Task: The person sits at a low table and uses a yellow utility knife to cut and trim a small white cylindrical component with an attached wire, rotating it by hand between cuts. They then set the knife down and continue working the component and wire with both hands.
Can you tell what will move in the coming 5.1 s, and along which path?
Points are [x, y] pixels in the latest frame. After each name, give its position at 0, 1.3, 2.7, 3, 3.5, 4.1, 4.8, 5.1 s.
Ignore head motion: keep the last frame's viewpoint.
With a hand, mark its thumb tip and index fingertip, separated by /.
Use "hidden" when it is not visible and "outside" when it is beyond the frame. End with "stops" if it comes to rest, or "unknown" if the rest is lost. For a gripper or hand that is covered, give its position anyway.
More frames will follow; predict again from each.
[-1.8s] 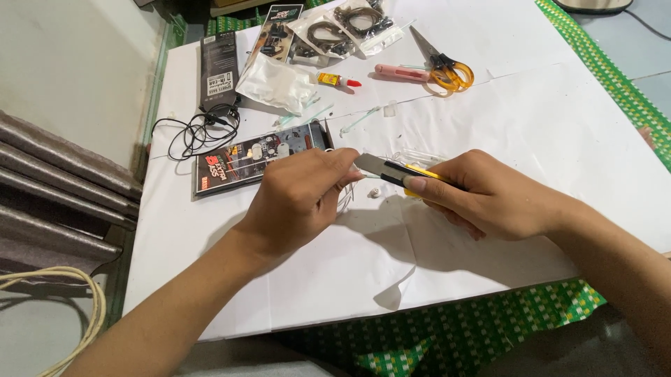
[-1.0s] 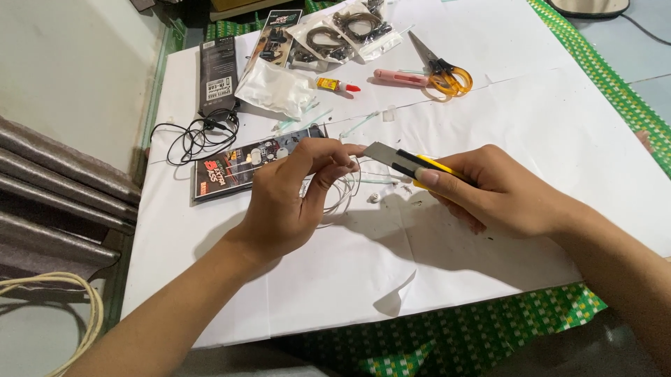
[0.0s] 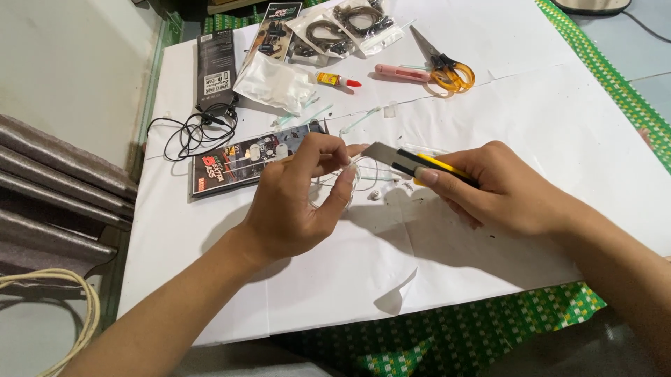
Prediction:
left hand: [352, 175]/[345, 157] [359, 181]/[354, 162] [353, 190]/[353, 151] [366, 189]/[374, 153] [363, 184]/[373, 153] [362, 182]/[373, 156] [352, 179]/[362, 161] [351, 181]/[365, 162]
right hand: [424, 180]/[442, 216] [424, 192]/[420, 208] [424, 179]/[435, 207] [423, 190]/[421, 204] [424, 187]/[438, 219] [419, 189]/[432, 218] [423, 192]/[429, 200] [422, 191]/[431, 199]

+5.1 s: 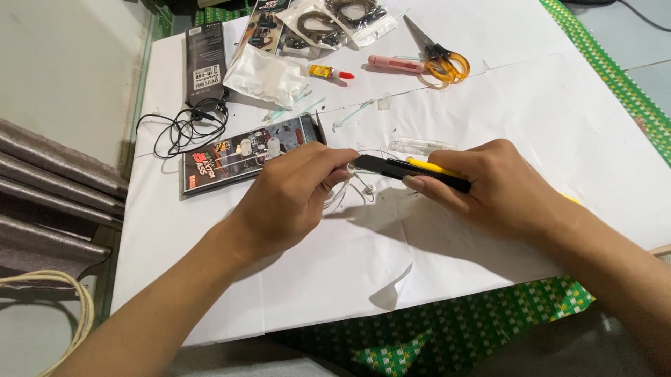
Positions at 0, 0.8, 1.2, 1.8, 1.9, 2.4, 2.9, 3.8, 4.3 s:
yellow and black utility knife: [426, 173] [423, 176] [423, 177] [419, 175] [418, 173] [439, 131] [439, 129] [430, 162] [423, 164]
white earphone with wire: [350, 174] [351, 176] [351, 176] [347, 171] [346, 169] [333, 182] [351, 182] [338, 163] [341, 170]
left hand: [344, 174]/[357, 155] [347, 179]/[353, 160] [349, 177]/[354, 162] [343, 170]/[345, 156] [344, 165]/[344, 152] [310, 168]/[330, 162] [361, 189]/[367, 173] [335, 146]/[342, 149] [345, 157]/[349, 164]
right hand: [416, 184]/[426, 192] [413, 190]/[422, 194] [414, 189]/[431, 209] [411, 186]/[445, 225] [407, 185]/[439, 223] [431, 145]/[448, 184] [432, 144]/[446, 176] [421, 176]/[431, 185] [414, 175]/[428, 184]

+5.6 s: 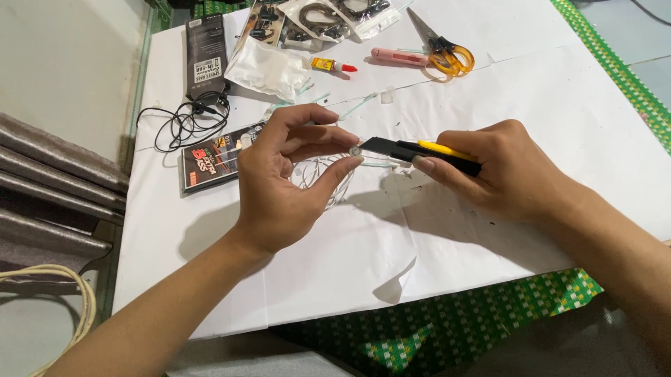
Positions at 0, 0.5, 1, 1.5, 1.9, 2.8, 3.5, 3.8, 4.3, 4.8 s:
white earphone with wire: [351, 157] [352, 154] [352, 152] [353, 152] [352, 153] [353, 155] [353, 156] [353, 156] [338, 147] [329, 142]
left hand: [358, 165]/[333, 119] [360, 163]/[333, 114] [357, 158]/[341, 130] [355, 160]/[342, 152] [355, 158]/[342, 156] [357, 159]/[343, 160] [357, 161]/[343, 165] [360, 158]/[353, 149] [339, 138]/[330, 116] [328, 126]/[323, 115]
right hand: [423, 166]/[435, 175] [425, 167]/[433, 174] [426, 167]/[431, 177] [424, 175]/[426, 180] [426, 173]/[429, 178] [426, 172]/[421, 174] [428, 174]/[427, 180] [427, 173]/[423, 178] [429, 160]/[443, 178] [431, 155]/[438, 160]

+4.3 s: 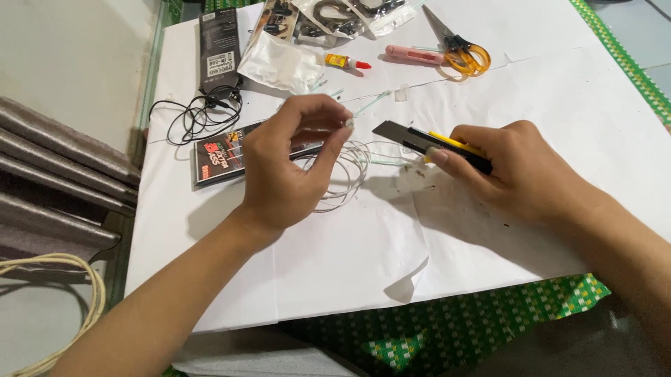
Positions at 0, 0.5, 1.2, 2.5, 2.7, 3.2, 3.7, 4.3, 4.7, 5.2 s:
yellow and black utility knife: [445, 147] [449, 146] [422, 54] [441, 91] stops
white earphone with wire: [347, 141] [337, 137] [359, 147] [361, 158] [361, 155] [361, 150] [353, 146] stops
small clear plastic tube: [430, 139] [430, 139] [430, 139] [430, 135] [415, 94] [370, 117] [368, 131] [374, 141] [374, 145] [378, 151]
left hand: [348, 133]/[340, 110] [337, 121]/[333, 109] [363, 143]/[367, 141] [363, 171]/[373, 147] [362, 169]/[369, 149] [363, 162]/[365, 104] [360, 150]/[356, 112] [357, 145]/[364, 129] [357, 148]/[367, 133] [356, 141]/[367, 134]
right hand: [437, 158]/[450, 176] [439, 152]/[445, 158] [425, 79]/[435, 83] [439, 136]/[416, 106] [424, 83]/[405, 85] [393, 132]/[371, 118] [387, 163]/[389, 171] [401, 164]/[392, 171] [391, 176]/[371, 161] [386, 184]/[374, 147]

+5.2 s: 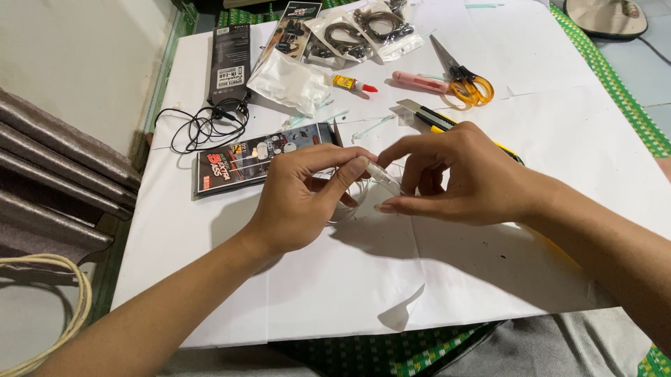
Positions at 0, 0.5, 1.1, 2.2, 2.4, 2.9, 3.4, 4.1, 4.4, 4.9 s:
white earphone with wire: [363, 171] [355, 172] [361, 175] [358, 182] [361, 183] [365, 185] [367, 189] [362, 166] stops
small clear plastic tube: [386, 180] [392, 172] [393, 177] [389, 175] [388, 179] [390, 180] [386, 181] [405, 153] [410, 163] [414, 160]
left hand: [365, 169]/[376, 162] [361, 175]/[364, 156] [365, 185]/[367, 147] [370, 189]/[354, 184] [372, 194]/[356, 194] [376, 195]/[360, 196] [382, 202]/[369, 199] [363, 166]/[373, 152] [357, 162]/[369, 151] [362, 171]/[370, 158]
right hand: [392, 213]/[382, 175] [402, 200]/[372, 157] [393, 203]/[375, 156] [394, 203]/[375, 166] [386, 210]/[373, 168] [381, 204]/[377, 169] [380, 204]/[372, 168] [399, 156]/[388, 173] [418, 147]/[390, 171] [417, 144]/[385, 148]

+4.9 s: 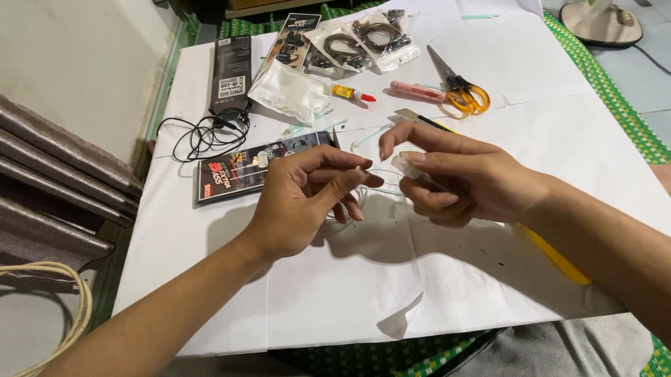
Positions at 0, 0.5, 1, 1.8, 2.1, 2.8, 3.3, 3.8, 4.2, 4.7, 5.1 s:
white earphone with wire: [361, 175] [371, 183] [374, 189] [374, 193] [374, 194] [376, 191] [377, 189] [374, 187] [372, 179] [352, 176] [352, 176]
small clear plastic tube: [410, 170] [400, 171] [393, 183] [412, 152] [389, 179] [390, 177] [393, 172] [416, 172] hidden hidden hidden
light green cotton swab: [371, 135] [371, 135] [371, 135] [371, 135] [371, 135] [371, 135] [371, 135] [371, 135] [371, 135] [372, 137] [371, 159]
left hand: [361, 180]/[369, 167] [367, 190]/[376, 186] [366, 191]/[381, 186] [372, 204]/[381, 187] [374, 208]/[380, 186] [375, 204]/[384, 185] [374, 203]/[383, 184] [374, 197]/[384, 173] [370, 191]/[380, 178] [353, 172]/[348, 172] [353, 168]/[348, 178]
right hand: [414, 153]/[384, 157] [390, 179]/[382, 164] [385, 192]/[381, 176] [410, 159]/[394, 151] [393, 187]/[376, 180] [391, 184]/[383, 176] [388, 183]/[384, 175] [414, 166]/[419, 148] [441, 113]/[439, 110] [409, 133]/[396, 126] [388, 155]/[386, 150]

